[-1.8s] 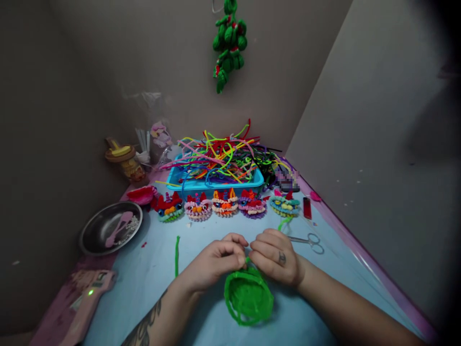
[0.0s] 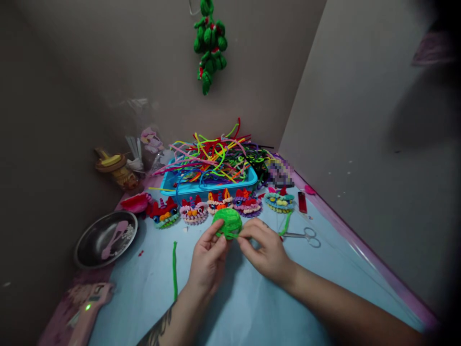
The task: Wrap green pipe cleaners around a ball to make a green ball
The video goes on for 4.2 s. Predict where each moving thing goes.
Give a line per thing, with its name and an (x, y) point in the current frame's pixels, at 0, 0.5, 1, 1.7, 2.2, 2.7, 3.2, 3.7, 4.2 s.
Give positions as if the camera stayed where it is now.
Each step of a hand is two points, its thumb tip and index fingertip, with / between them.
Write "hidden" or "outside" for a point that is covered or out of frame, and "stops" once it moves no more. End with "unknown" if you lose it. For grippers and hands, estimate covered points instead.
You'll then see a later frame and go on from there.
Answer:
green pipe cleaner ball with tail: (228, 224) (228, 225) (220, 222) (231, 225) (229, 227) (225, 225) (194, 214) (214, 220) (218, 222)
left hand: (226, 237)/(221, 222) (229, 238)/(220, 224) (216, 230)/(208, 220) (227, 235)/(219, 226) (232, 236)/(208, 217) (225, 233)/(219, 224) (188, 219)/(184, 213) (205, 225)/(203, 217) (209, 228)/(207, 218)
right hand: (242, 239)/(239, 243) (240, 234)/(244, 237) (236, 248)/(231, 251) (239, 230)/(246, 238) (237, 231)/(244, 239) (236, 232)/(234, 241) (253, 230)/(248, 227) (264, 214)/(259, 216) (256, 217)/(256, 221)

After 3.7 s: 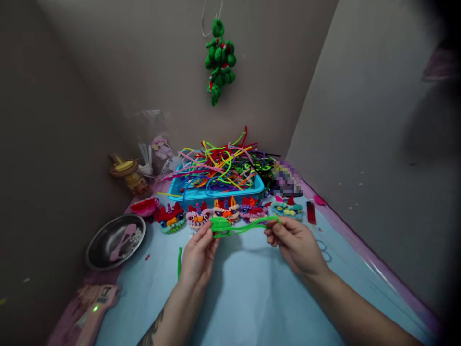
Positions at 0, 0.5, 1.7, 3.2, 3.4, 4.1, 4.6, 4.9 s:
green pipe cleaner ball with tail: (220, 227) (224, 229) (234, 236) (222, 229) (218, 229) (221, 230) (226, 229) (226, 229)
left hand: (211, 232)/(209, 223) (215, 234)/(214, 225) (223, 238)/(220, 231) (203, 231)/(224, 233) (200, 232)/(221, 230) (213, 231)/(215, 223) (222, 236)/(221, 228) (226, 237)/(222, 230)
right hand: (272, 224)/(266, 225) (264, 226)/(263, 230) (248, 236)/(255, 245) (217, 244)/(216, 245) (216, 244)/(214, 242) (233, 285)/(227, 280) (242, 236)/(240, 241) (241, 236)/(241, 241)

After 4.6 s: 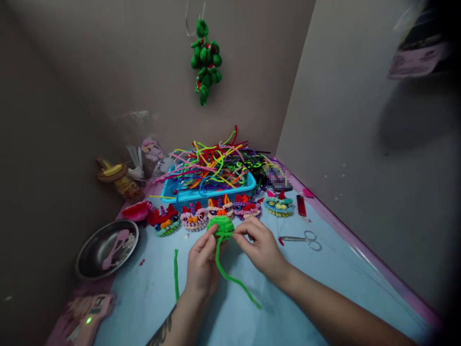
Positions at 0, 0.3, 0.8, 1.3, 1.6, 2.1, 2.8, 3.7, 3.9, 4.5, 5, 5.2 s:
green pipe cleaner ball with tail: (220, 228) (220, 227) (215, 227) (208, 225) (205, 226) (217, 228) (218, 225) (218, 225) (218, 227) (216, 227) (220, 227) (220, 226)
left hand: (217, 235)/(215, 228) (221, 235)/(216, 229) (217, 233)/(209, 230) (213, 233)/(207, 230) (211, 232)/(203, 228) (215, 234)/(208, 229) (221, 237)/(214, 233) (217, 233)/(211, 229) (217, 233)/(212, 228) (218, 233)/(213, 231) (217, 234)/(212, 230) (208, 233)/(210, 225)
right hand: (236, 233)/(234, 238) (236, 233)/(236, 239) (231, 243)/(232, 243) (223, 255)/(213, 249) (215, 273)/(203, 269) (228, 238)/(224, 239) (232, 231)/(229, 237) (224, 234)/(222, 234) (224, 235)/(222, 235) (229, 235)/(224, 234) (237, 222)/(237, 222) (236, 224)/(236, 224)

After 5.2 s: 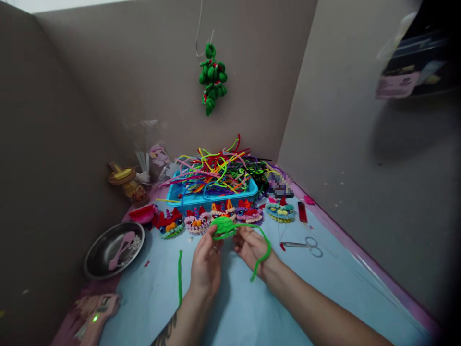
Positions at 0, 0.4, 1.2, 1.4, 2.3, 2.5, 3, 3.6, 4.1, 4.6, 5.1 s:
green pipe cleaner ball with tail: (223, 229) (228, 226) (233, 239) (230, 242) (226, 243) (226, 245) (226, 246) (228, 247) (236, 254) (234, 251) (229, 248)
left hand: (212, 235)/(214, 228) (225, 240)/(228, 232) (235, 252)/(226, 221) (238, 258)/(229, 228) (233, 252)/(225, 227) (233, 251)/(226, 229) (234, 252)/(225, 230) (234, 254)/(227, 232) (243, 265)/(238, 239) (240, 260)/(235, 236) (236, 254)/(230, 234)
right hand: (239, 227)/(239, 228) (239, 227)/(237, 230) (237, 245)/(242, 251) (235, 248)/(241, 253) (244, 240)/(250, 244) (247, 231)/(254, 237) (251, 224)/(247, 226) (248, 233)/(250, 230) (244, 240)/(249, 240) (239, 244)/(244, 243) (239, 249)/(239, 239)

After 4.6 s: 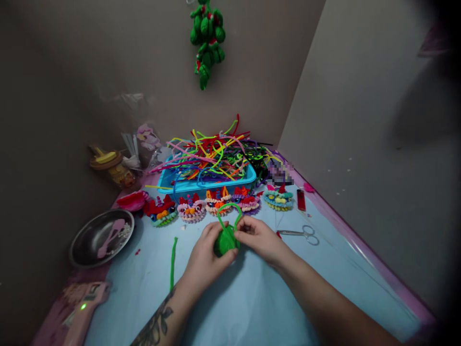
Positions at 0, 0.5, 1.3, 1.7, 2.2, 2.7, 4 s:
green pipe cleaner ball with tail: (228, 241) (223, 237) (222, 236) (221, 236) (233, 246) (229, 241) (193, 222)
left hand: (233, 250)/(229, 226) (230, 244)/(224, 223) (226, 243)/(220, 220) (227, 244)/(226, 220) (239, 255)/(237, 228) (236, 248)/(227, 224) (202, 219)/(194, 208)
right hand: (234, 234)/(238, 233) (233, 239)/(233, 229) (234, 242)/(232, 225) (230, 241)/(228, 234) (237, 220)/(246, 227) (237, 227)/(236, 223) outside

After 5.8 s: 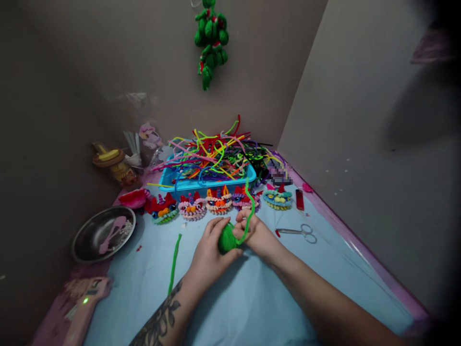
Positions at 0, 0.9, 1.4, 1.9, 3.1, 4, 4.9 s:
green pipe cleaner ball with tail: (229, 238) (224, 235) (224, 232) (225, 230) (241, 257) (231, 239) (233, 236)
left hand: (236, 250)/(232, 220) (235, 247)/(218, 214) (235, 244)/(218, 214) (227, 231)/(217, 212) (249, 277)/(250, 238) (235, 253)/(233, 221) (230, 248)/(232, 220)
right hand: (233, 231)/(237, 222) (230, 230)/(235, 233) (231, 232)/(237, 238) (233, 228)/(238, 237) (251, 211)/(245, 208) (238, 224)/(239, 222) (240, 221)/(241, 218)

